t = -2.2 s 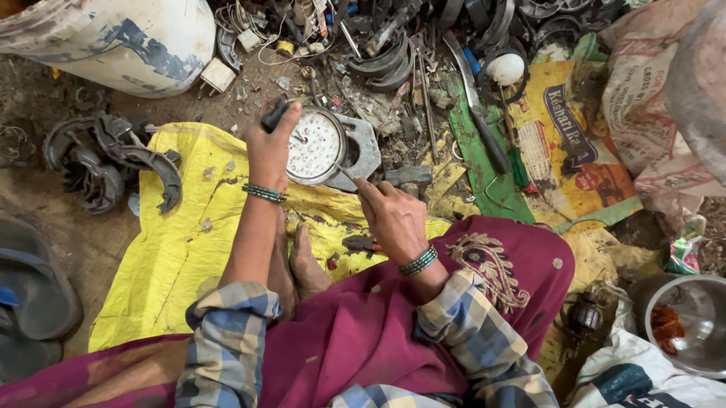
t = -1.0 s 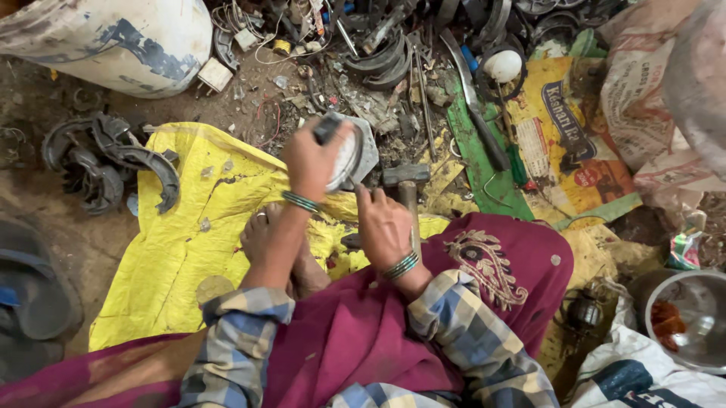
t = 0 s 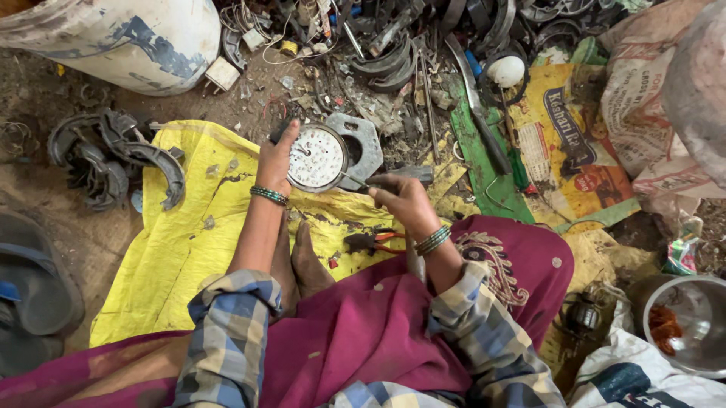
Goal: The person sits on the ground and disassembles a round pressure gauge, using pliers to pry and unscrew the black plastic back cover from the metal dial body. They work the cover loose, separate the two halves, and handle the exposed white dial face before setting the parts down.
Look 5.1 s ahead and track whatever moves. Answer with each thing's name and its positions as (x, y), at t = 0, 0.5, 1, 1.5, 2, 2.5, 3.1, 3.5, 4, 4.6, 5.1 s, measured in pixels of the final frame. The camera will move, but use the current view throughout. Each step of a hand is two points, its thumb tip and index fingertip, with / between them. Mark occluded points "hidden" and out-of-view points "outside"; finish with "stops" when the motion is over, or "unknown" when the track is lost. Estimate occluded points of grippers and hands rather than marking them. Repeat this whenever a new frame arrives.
green-handled screwdriver: (363, 184) (365, 188) (351, 186) (364, 185) (358, 182) (358, 182) (345, 158) (356, 156) (356, 146) stops
left hand: (297, 119)/(298, 120) (308, 120)/(306, 124) (302, 122)/(301, 126) (306, 134)/(291, 119) (330, 178)/(289, 118) (327, 177)/(306, 133) (333, 174)/(312, 137) (335, 174)/(319, 138) (336, 185)/(325, 146) (331, 175)/(324, 138) (327, 167)/(322, 142)
right hand: (369, 191)/(367, 182) (369, 190)/(371, 182) (364, 200)/(359, 185) (360, 192)/(364, 172) (356, 190)/(362, 167) (354, 187)/(363, 170) (352, 170)/(354, 165) (355, 164)/(361, 156) (366, 147)/(368, 144) (360, 149)/(359, 147) (358, 145)/(358, 145)

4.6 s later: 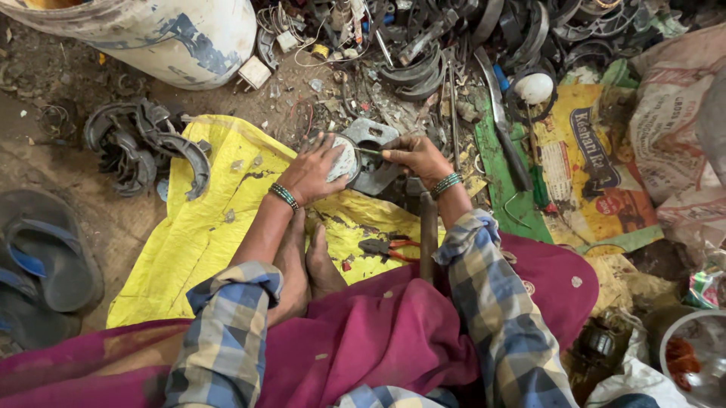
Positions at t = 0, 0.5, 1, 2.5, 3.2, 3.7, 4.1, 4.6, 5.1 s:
round black metal housing: (340, 161) (328, 157) (335, 155) (342, 156) (357, 154) (358, 151) (359, 154) (376, 151) (362, 158)
white and orange dial disc: (341, 161) (329, 153) (332, 146) (334, 137) (355, 140) (350, 127) (354, 132) (362, 133) (343, 140)
green-handled screwdriver: (378, 152) (378, 147) (437, 134) (459, 153) stops
left hand: (349, 178)/(345, 141) (346, 170)/(343, 146) (341, 159)/(341, 137) (321, 136)/(323, 126) (351, 157)/(350, 135) (339, 140)/(345, 127) (351, 138)/(346, 132) (360, 145)/(358, 131) (350, 144)/(349, 124)
right hand: (381, 154)/(379, 153) (379, 151)/(378, 150) (429, 141)/(440, 121) (348, 158)/(356, 152) (366, 156)/(371, 148) (364, 163)/(373, 138) (368, 165)/(380, 136) (370, 165)/(387, 137) (360, 173)/(381, 137)

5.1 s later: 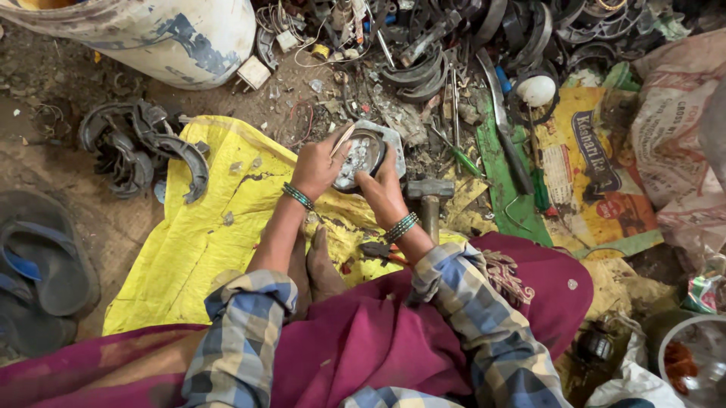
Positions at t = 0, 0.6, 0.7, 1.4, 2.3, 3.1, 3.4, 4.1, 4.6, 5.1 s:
round black metal housing: (361, 158) (335, 182) (355, 170) (396, 154) (399, 151) (414, 139) (416, 138) (424, 144) (427, 148) (409, 153)
white and orange dial disc: (343, 139) (296, 129) (293, 127) hidden (315, 140) stops
left hand: (350, 143)/(348, 123) (295, 116)/(298, 119) (294, 114)/(299, 120) (348, 151)/(362, 101) (371, 176)/(377, 108) (395, 163)/(391, 156) (401, 176)/(403, 142) (384, 164)/(412, 148) (376, 165)/(411, 148) (382, 216)/(401, 120)
right hand: (359, 173)/(380, 137) (361, 189)/(355, 148) (380, 184)/(374, 140) (420, 175)/(425, 127) (429, 164)/(421, 131) (432, 166)/(453, 120) (447, 154)/(446, 124) (460, 157)/(443, 139) (479, 160)/(447, 131) (466, 155)/(438, 135)

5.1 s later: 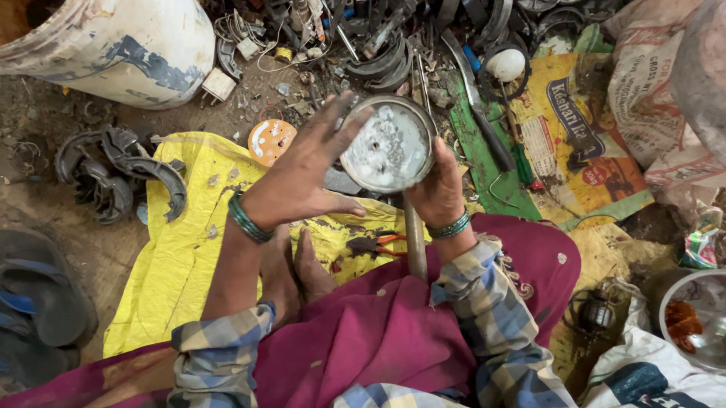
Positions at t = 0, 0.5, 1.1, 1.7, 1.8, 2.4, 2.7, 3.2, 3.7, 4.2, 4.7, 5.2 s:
round black metal housing: (387, 144) (380, 177) (306, 102) (306, 83) (312, 86) (292, 98) (281, 99) (325, 112) stops
red-handled pliers: (375, 245) (375, 245) (375, 245) (364, 238) (361, 237) (342, 228) (325, 191) (318, 182) (330, 181) (335, 182) (339, 179) (343, 177)
left hand: (363, 210)/(366, 112) (363, 156)/(374, 154) (273, 81)/(286, 79) (259, 66)/(278, 93) (269, 74)/(286, 91) (269, 72)/(262, 69) (266, 81)/(256, 92) (325, 118)/(299, 116) stops
right hand: (443, 139)/(413, 123) (433, 132)/(424, 130) (380, 221)/(387, 216) (385, 227)/(389, 221) (385, 219)/(387, 219) (361, 220)/(370, 214) (383, 187)/(392, 192) (371, 182)/(362, 182) (376, 175)/(367, 178) (372, 175)/(364, 178) (375, 171)/(367, 172) (379, 172)/(366, 165)

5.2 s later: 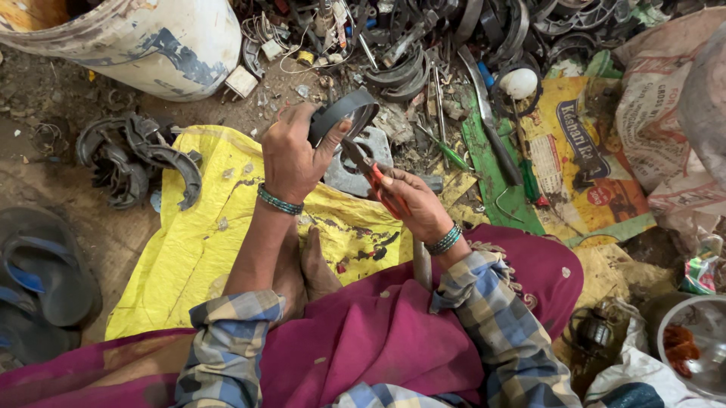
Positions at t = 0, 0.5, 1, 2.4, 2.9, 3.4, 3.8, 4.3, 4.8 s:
round black metal housing: (344, 118) (343, 117) (341, 117) (348, 125) (355, 136) (342, 139) (350, 135) (352, 141) (346, 158)
red-handled pliers: (373, 177) (373, 177) (367, 175) (370, 176) (369, 178) (357, 190) (366, 183) (356, 188) (359, 189)
left hand: (349, 124)/(318, 116) (349, 122)/(318, 113) (347, 121)/(316, 118) (355, 130)/(324, 119) (363, 149)/(339, 129) (353, 140)/(325, 138) (312, 167)/(325, 101) (321, 159)/(349, 126) (335, 142)/(344, 140)
right hand: (388, 180)/(376, 173) (386, 180)/(374, 179) (382, 181)/(370, 177) (379, 180)/(372, 181) (377, 178)/(378, 202) (357, 197)/(371, 196) (372, 186)/(376, 206) (366, 193)/(373, 215) (356, 194)/(372, 192)

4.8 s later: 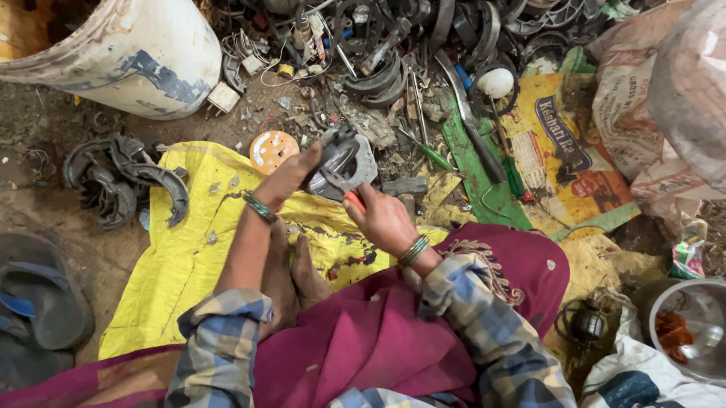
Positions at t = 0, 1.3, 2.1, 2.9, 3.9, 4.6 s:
round black metal housing: (334, 165) (348, 146) (278, 201) (368, 130) (313, 166) (346, 137)
red-handled pliers: (348, 195) (375, 168) (318, 235) (391, 155) (351, 197) (374, 162)
left hand: (321, 151)/(332, 148) (350, 162)/(328, 116) (302, 148)/(298, 139) (353, 165)/(350, 168) (298, 120)/(318, 150) (351, 158)/(334, 181)
right hand: (345, 200)/(361, 198) (373, 175)/(382, 175) (318, 245)/(326, 233) (387, 155)/(396, 160) (348, 204)/(357, 203) (373, 172)/(382, 172)

